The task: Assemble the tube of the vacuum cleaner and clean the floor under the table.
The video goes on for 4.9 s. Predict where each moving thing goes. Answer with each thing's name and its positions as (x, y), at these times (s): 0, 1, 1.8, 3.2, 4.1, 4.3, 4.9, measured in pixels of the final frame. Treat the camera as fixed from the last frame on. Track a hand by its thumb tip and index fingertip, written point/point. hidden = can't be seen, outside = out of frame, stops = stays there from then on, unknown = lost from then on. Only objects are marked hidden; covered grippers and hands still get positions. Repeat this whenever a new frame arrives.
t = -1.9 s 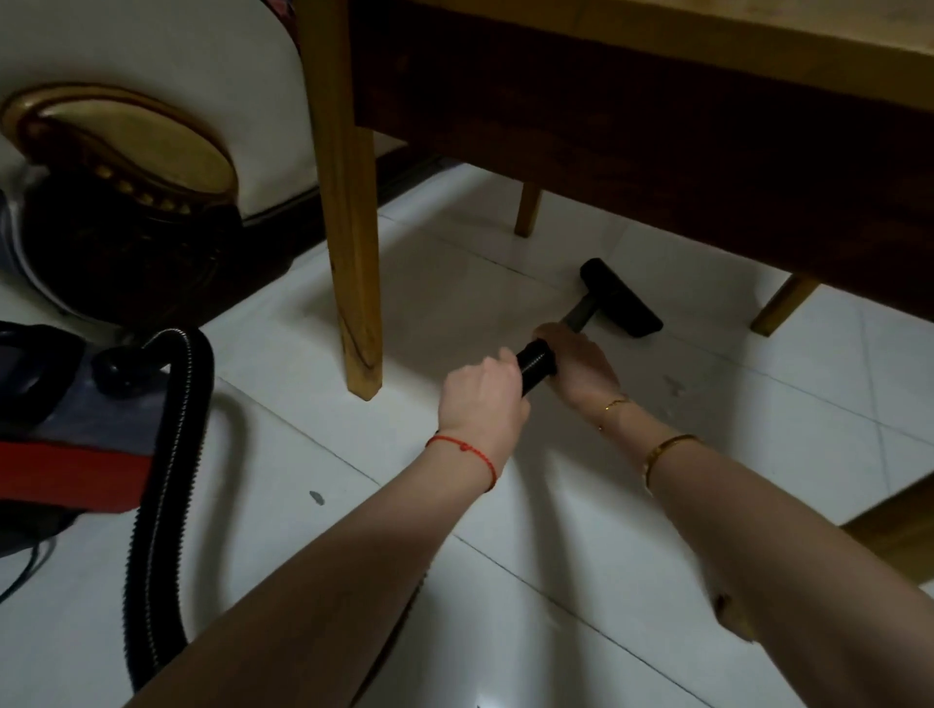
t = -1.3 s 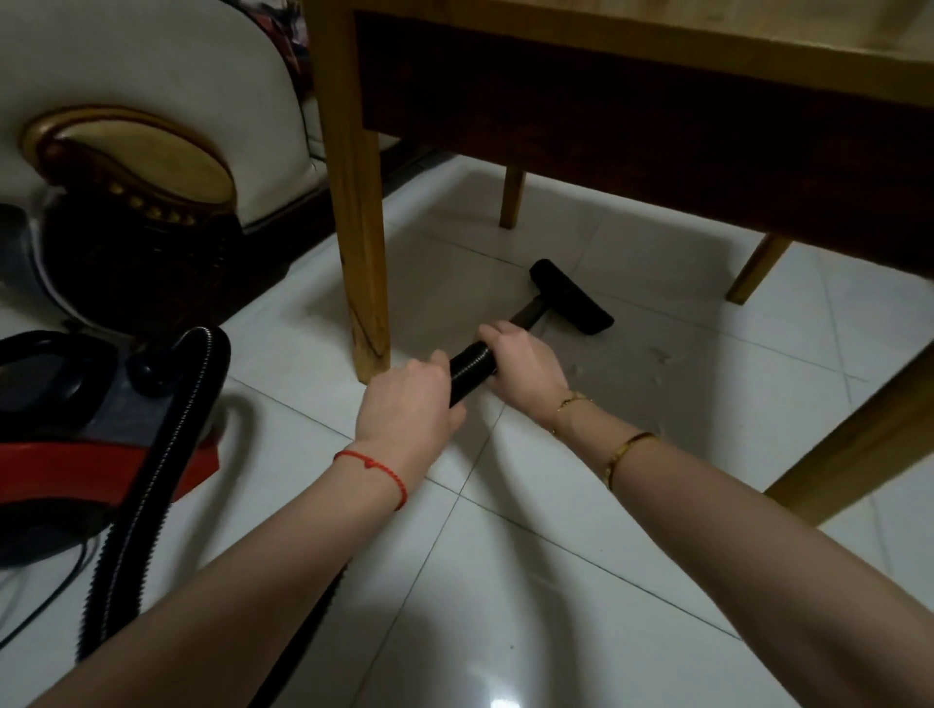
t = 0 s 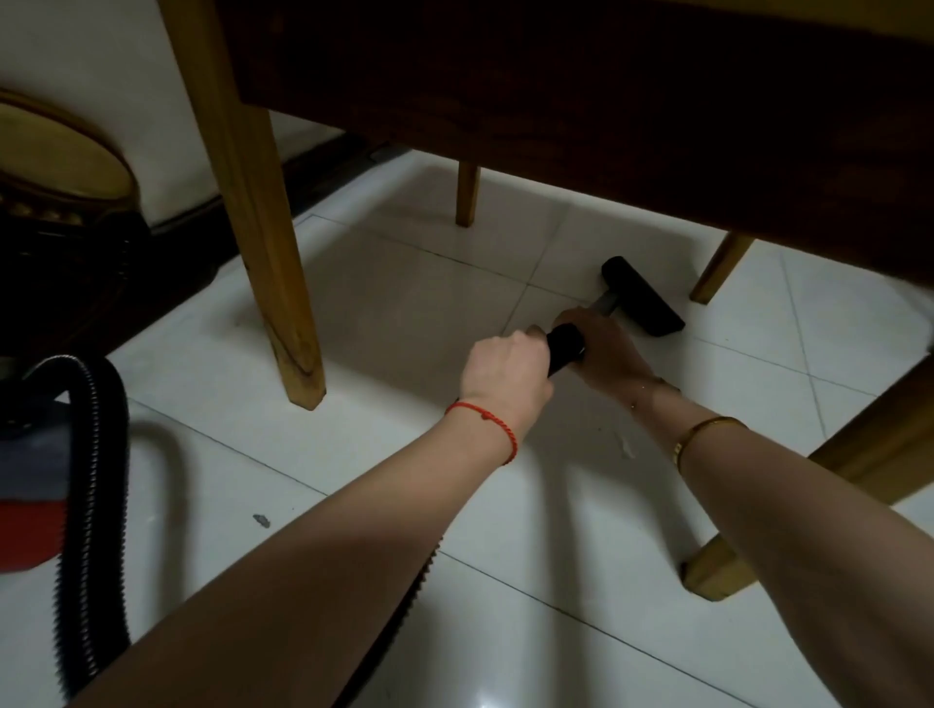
black vacuum wand with hose and floor nozzle: (604, 304) (277, 372) (440, 264) (405, 372) (611, 334) (571, 337) (372, 385)
left hand: (536, 362)/(529, 341) (175, 526)/(144, 504) (407, 334)/(396, 317) (269, 482)/(249, 452) (538, 402)/(528, 372) (496, 408)/(486, 380) (242, 517)/(214, 489)
right hand: (564, 345)/(559, 345) (231, 487)/(238, 458) (428, 329)/(431, 324) (311, 446)/(333, 436) (544, 387)/(553, 382) (513, 397)/(518, 388) (284, 477)/(294, 459)

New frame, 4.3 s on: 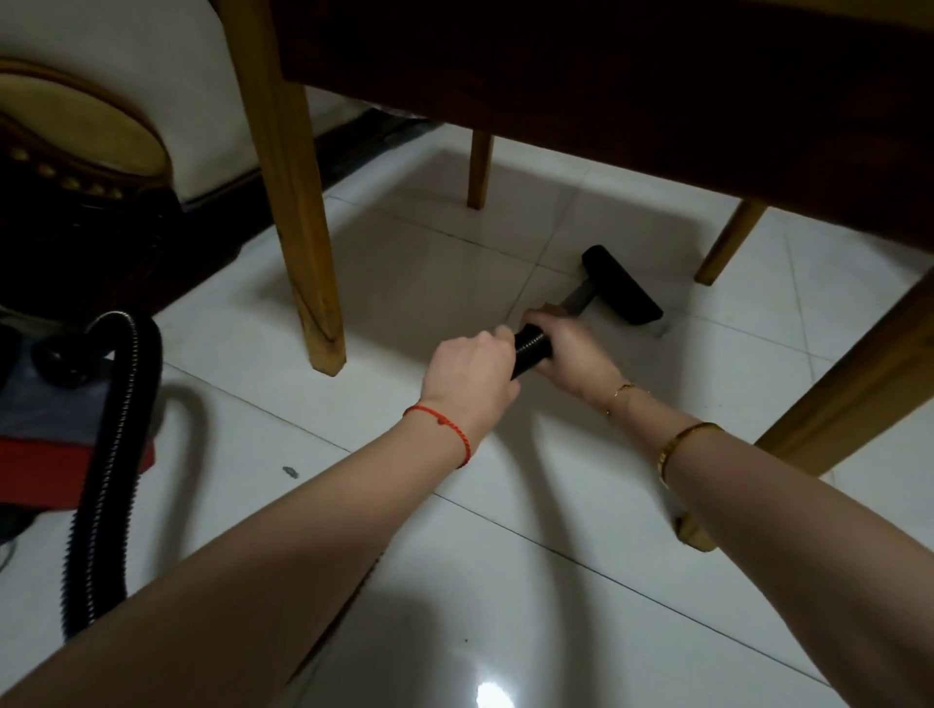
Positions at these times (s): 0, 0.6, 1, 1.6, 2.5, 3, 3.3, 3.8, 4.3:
black vacuum wand with hose and floor nozzle: (578, 299) (403, 331) (432, 316) (578, 286) (459, 340) (416, 379) (473, 342) (542, 299) (460, 271)
left hand: (509, 361)/(500, 336) (296, 435)/(272, 412) (327, 416)/(306, 394) (511, 355)/(509, 336) (348, 446)/(322, 419) (246, 499)/(216, 464) (366, 442)/(350, 418) (473, 370)/(472, 351) (413, 343)/(404, 326)
right hand: (524, 357)/(529, 348) (324, 414)/(332, 398) (355, 393)/(362, 380) (525, 348)/(532, 337) (371, 421)/(381, 405) (283, 455)/(310, 431) (399, 421)/(406, 407) (507, 366)/(502, 357) (437, 340)/(435, 328)

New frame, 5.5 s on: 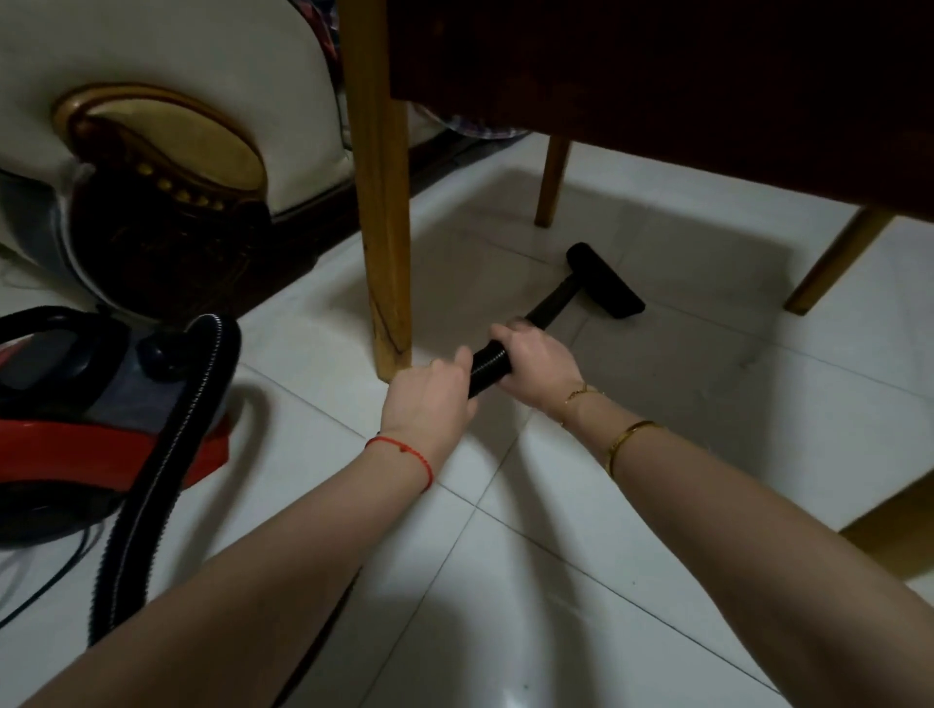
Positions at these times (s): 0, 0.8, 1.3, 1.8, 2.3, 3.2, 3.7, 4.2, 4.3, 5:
black vacuum wand with hose and floor nozzle: (553, 304) (667, 294) (539, 296) (452, 329) (505, 290) (690, 285) (572, 286) (464, 317) (455, 325) (613, 315)
left hand: (475, 379)/(462, 360) (582, 348)/(580, 325) (476, 374)/(461, 351) (384, 442)/(365, 416) (442, 372)/(423, 350) (608, 327)/(607, 302) (507, 347)/(499, 324) (392, 409)/(377, 382) (371, 421)/(356, 394) (508, 372)/(507, 350)
right hand: (491, 365)/(496, 354) (606, 339)/(610, 338) (487, 365)/(493, 355) (403, 422)/(411, 409) (453, 366)/(462, 353) (627, 326)/(632, 319) (523, 354)/(525, 337) (411, 397)/(416, 387) (389, 407)/(398, 393) (541, 371)/(545, 361)

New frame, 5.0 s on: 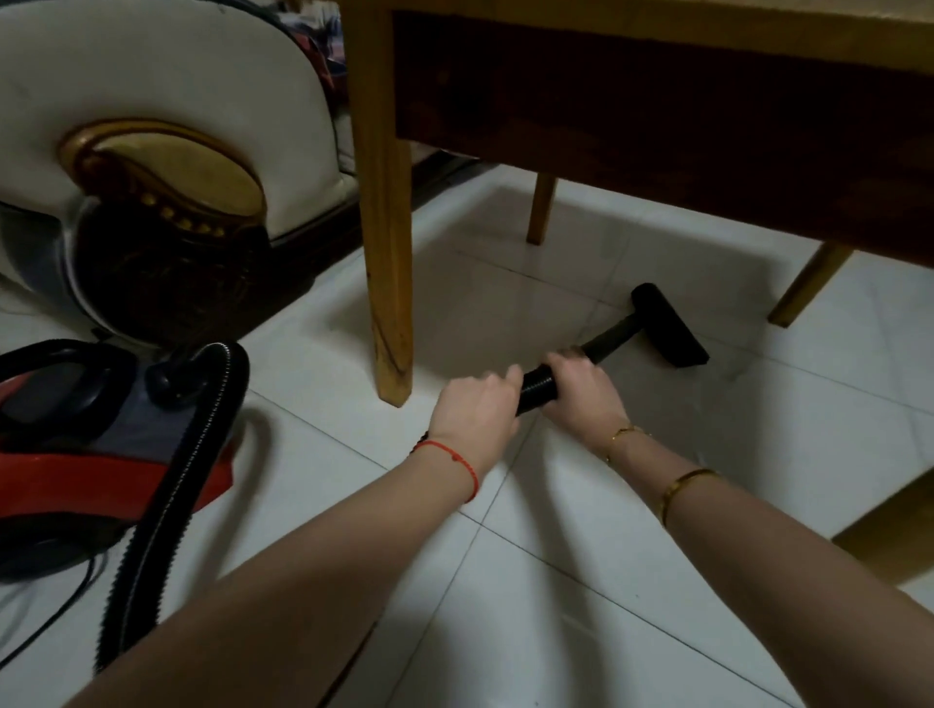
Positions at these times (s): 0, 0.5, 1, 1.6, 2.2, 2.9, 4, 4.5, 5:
black vacuum wand with hose and floor nozzle: (610, 339) (674, 330) (580, 330) (435, 351) (500, 295) (592, 298) (623, 335) (679, 328) (589, 337)
left hand: (513, 396)/(510, 374) (585, 377)/(586, 355) (513, 397)/(504, 371) (378, 453)/(360, 424) (468, 368)/(460, 350) (533, 360)/(532, 339) (536, 396)/(537, 377) (596, 389)/(599, 365) (517, 407)/(514, 387)
right hand: (542, 392)/(546, 382) (610, 372)/(615, 367) (527, 397)/(531, 380) (387, 439)/(394, 419) (482, 363)/(485, 351) (556, 353)/(556, 350) (567, 394)/(565, 379) (627, 384)/(626, 369) (539, 409)/(539, 387)

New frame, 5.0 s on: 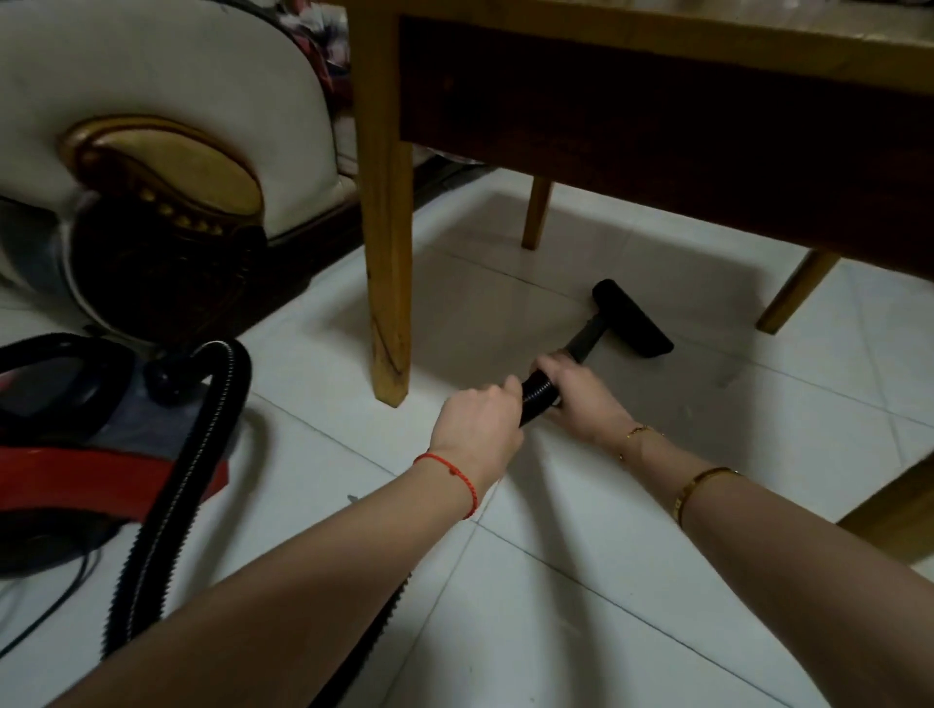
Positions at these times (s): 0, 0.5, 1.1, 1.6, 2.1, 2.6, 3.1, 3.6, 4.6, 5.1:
black vacuum wand with hose and floor nozzle: (585, 339) (439, 357) (442, 312) (521, 284) (589, 302) (641, 339) (598, 356) (649, 338) (522, 341) (488, 342)
left hand: (516, 406)/(512, 386) (392, 462)/(373, 439) (417, 402)/(402, 387) (493, 355)/(483, 336) (544, 368)/(543, 350) (562, 397)/(559, 376) (501, 423)/(490, 402) (563, 392)/(563, 372) (465, 432)/(448, 411) (442, 439)/(417, 422)
right hand: (535, 408)/(535, 387) (406, 446)/(408, 424) (425, 390)/(428, 376) (506, 344)/(503, 339) (563, 358)/(563, 355) (586, 398)/(585, 389) (514, 412)/(525, 397) (588, 391)/(592, 376) (466, 420)/(476, 405) (443, 432)/(453, 414)

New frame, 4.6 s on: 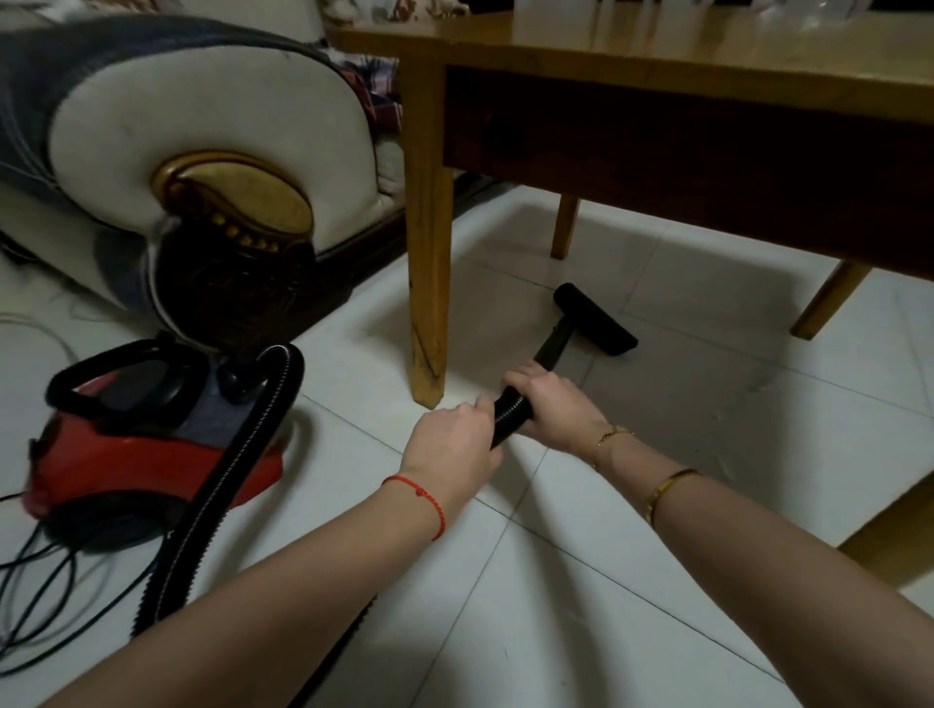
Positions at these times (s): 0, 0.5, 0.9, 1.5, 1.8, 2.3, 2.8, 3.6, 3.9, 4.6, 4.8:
black vacuum wand with hose and floor nozzle: (553, 345) (522, 345) (502, 294) (487, 309) (476, 318) (494, 306) (453, 460) (547, 362) (729, 271) (847, 261) (846, 285)
left hand: (502, 426)/(487, 407) (483, 430)/(460, 415) (488, 359)/(471, 347) (480, 388)/(462, 374) (471, 415)/(451, 400) (437, 443)/(398, 403) unknown
right hand: (501, 417)/(510, 404) (481, 427)/(490, 411) (490, 365)/(489, 351) (476, 386)/(478, 376) (468, 417)/(472, 404) (471, 480)/(466, 446) outside outside/(511, 705) (810, 506)/(734, 455) outside/(861, 444) outside/(866, 499)

